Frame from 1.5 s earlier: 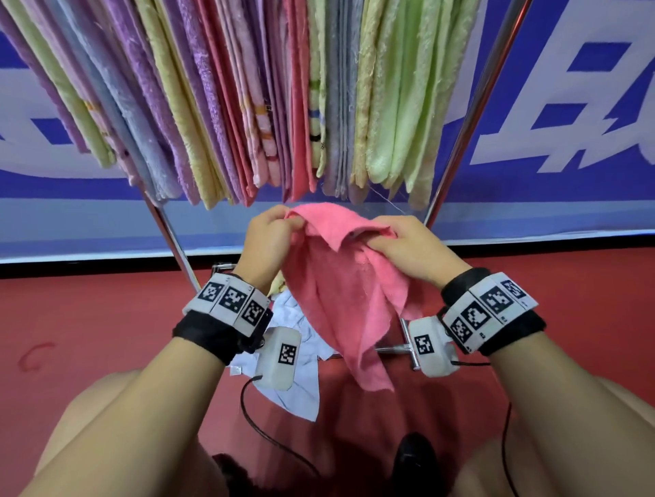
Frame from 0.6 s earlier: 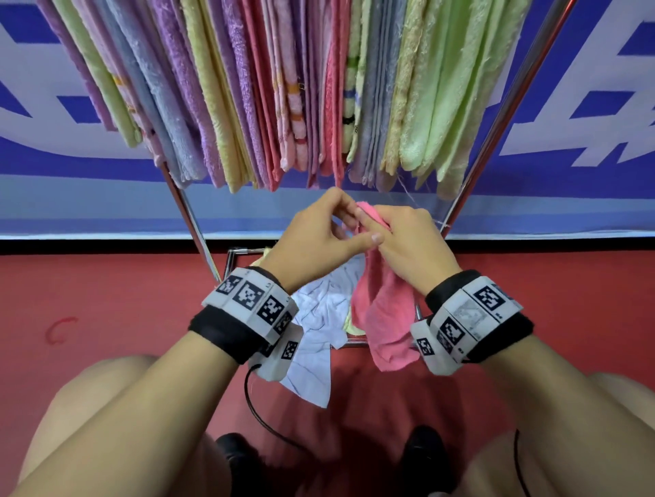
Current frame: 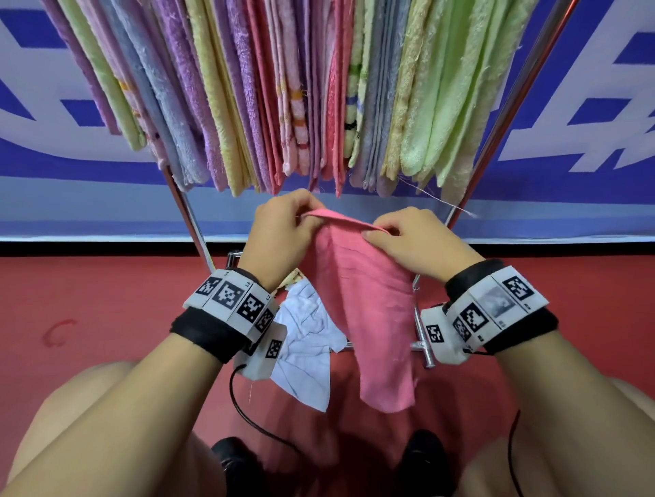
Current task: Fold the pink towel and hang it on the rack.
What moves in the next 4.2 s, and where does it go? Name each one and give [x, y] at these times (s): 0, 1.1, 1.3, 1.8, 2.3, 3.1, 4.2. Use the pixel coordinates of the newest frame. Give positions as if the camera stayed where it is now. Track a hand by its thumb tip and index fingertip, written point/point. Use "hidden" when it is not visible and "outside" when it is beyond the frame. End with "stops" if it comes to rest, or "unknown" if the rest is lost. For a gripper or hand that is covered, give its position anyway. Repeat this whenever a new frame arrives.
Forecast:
pink towel: [368, 297] [354, 291] [348, 296] [343, 309] [349, 309] [343, 298] [338, 314]
left hand: [322, 216]/[327, 219] [326, 240]/[330, 235] [337, 244]/[349, 242] [368, 261]/[331, 238] [360, 259]/[348, 246] [338, 237]/[314, 251] [338, 277]/[348, 269]
right hand: [364, 233]/[373, 250] [383, 210]/[391, 234] [380, 218]/[362, 216] [339, 231]/[343, 243] [341, 228]/[363, 251] [367, 238]/[361, 233] [361, 227]/[364, 243]

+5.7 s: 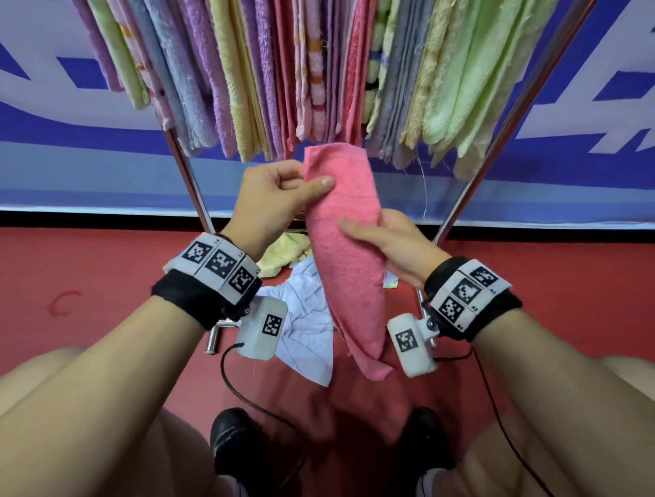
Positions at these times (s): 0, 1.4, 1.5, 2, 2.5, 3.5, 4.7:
pink towel: [346, 251] [355, 267] [338, 276] [360, 250] [366, 235] [365, 262] outside
left hand: [331, 187]/[326, 189] [353, 234]/[349, 239] [343, 217]/[340, 224] [344, 233]/[335, 250] [349, 226]/[347, 229] [360, 184]/[362, 199] outside
right hand: [339, 218]/[337, 217] [393, 181]/[360, 201] [362, 208]/[335, 224] [372, 201]/[369, 192] [387, 185]/[381, 176] [352, 234]/[344, 233] outside

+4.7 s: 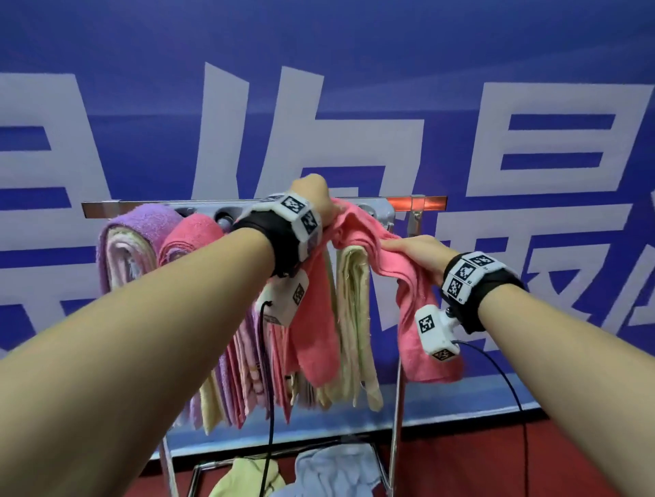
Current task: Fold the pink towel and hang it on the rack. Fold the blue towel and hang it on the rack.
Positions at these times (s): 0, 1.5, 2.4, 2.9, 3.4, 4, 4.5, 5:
pink towel: [363, 234] [352, 253] [353, 250] [344, 253] [349, 253] [339, 298] [332, 393] [332, 393]
left hand: [344, 200]/[322, 207] [361, 289]/[349, 278] [343, 349]/[351, 340] [314, 342]/[324, 328] [364, 341]/[350, 348] [359, 434]/[362, 430] outside outside
right hand: [372, 244]/[383, 254] [362, 298]/[367, 275] [358, 295]/[375, 294] [362, 300]/[368, 304] [371, 320]/[373, 312] [356, 377]/[365, 364] outside outside

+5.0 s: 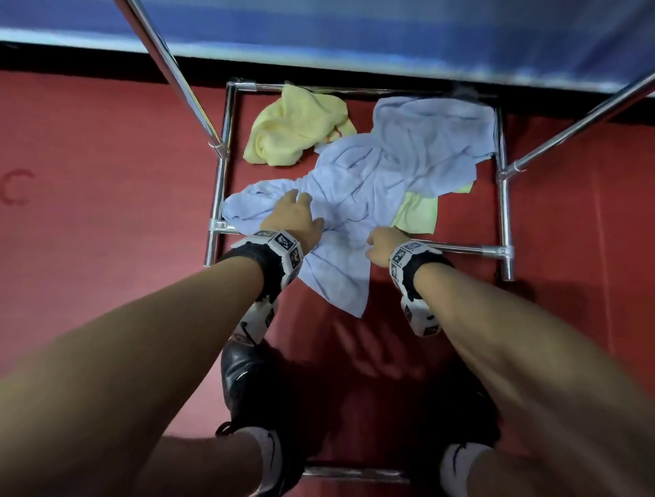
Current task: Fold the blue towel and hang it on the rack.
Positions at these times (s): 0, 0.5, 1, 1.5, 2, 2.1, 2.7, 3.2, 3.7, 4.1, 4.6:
light blue towel: [325, 246] [503, 281] hidden hidden hidden hidden hidden hidden hidden hidden hidden
left hand: [319, 219]/[305, 197] [386, 210]/[381, 187] outside [652, 23]/outside outside/[489, 52] outside/[503, 41] [541, 173]/[551, 101] [485, 152]/[489, 171] [625, 153]/[542, 154] [499, 141]/[514, 151] [438, 182]/[517, 161]
right hand: [369, 251]/[372, 245] [377, 176]/[388, 169] outside/[616, 127] outside outside/[637, 4] [645, 99]/[560, 60] [583, 134]/[543, 151] [627, 115]/[578, 102] [598, 147]/[570, 150] [610, 157]/[575, 162] outside/[641, 132]

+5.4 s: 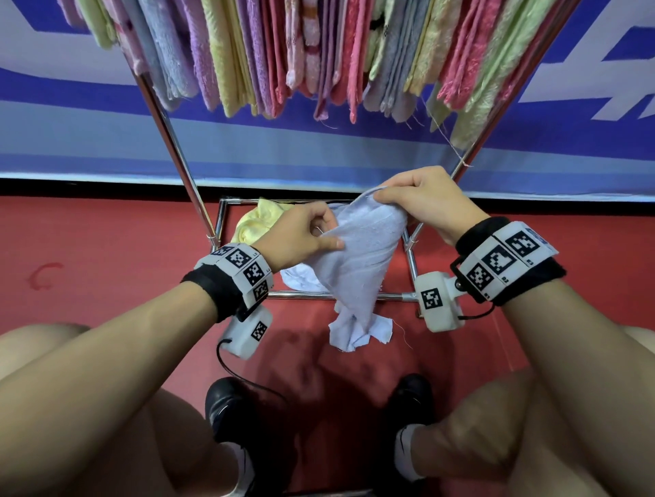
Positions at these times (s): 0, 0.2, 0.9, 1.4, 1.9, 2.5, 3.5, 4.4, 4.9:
light blue towel: [358, 261] [344, 262] [334, 261] [329, 267] [332, 268] [336, 272] [335, 266] [348, 244] [353, 230]
left hand: [344, 247]/[332, 232] [331, 221]/[327, 216] [309, 211]/[308, 204] [313, 216]/[296, 211] [311, 234]/[306, 226] [332, 253]/[333, 245] [333, 233]/[333, 220] [345, 221]/[324, 215] [333, 206]/[324, 200]
right hand: [376, 195]/[373, 200] [356, 208]/[364, 214] [377, 212]/[372, 200] [360, 231]/[365, 230] [380, 210]/[375, 207] [371, 223]/[360, 201] [337, 218]/[338, 224] [366, 177]/[359, 177] [372, 169]/[362, 170]

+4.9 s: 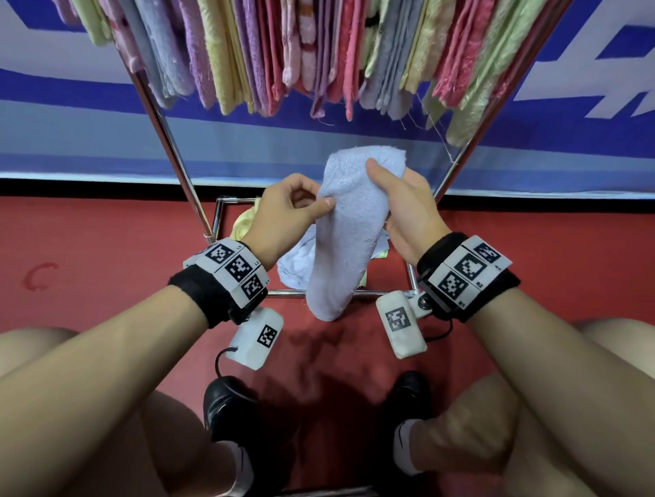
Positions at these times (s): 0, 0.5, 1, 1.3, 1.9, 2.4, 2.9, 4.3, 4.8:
light blue towel: [350, 227] [361, 216] [323, 251] [336, 238] [347, 244] [345, 240] [334, 256] hidden outside
left hand: [329, 203]/[321, 198] [354, 221]/[354, 212] [325, 172]/[313, 196] [332, 214]/[310, 225] [339, 224]/[331, 223] [340, 220]/[340, 225] [343, 201]/[339, 210] unknown
right hand: [368, 167]/[359, 168] [385, 156]/[383, 142] [335, 210]/[326, 206] [353, 191]/[345, 186] [368, 180]/[361, 178] [340, 189]/[356, 182] [372, 168]/[335, 196] unknown

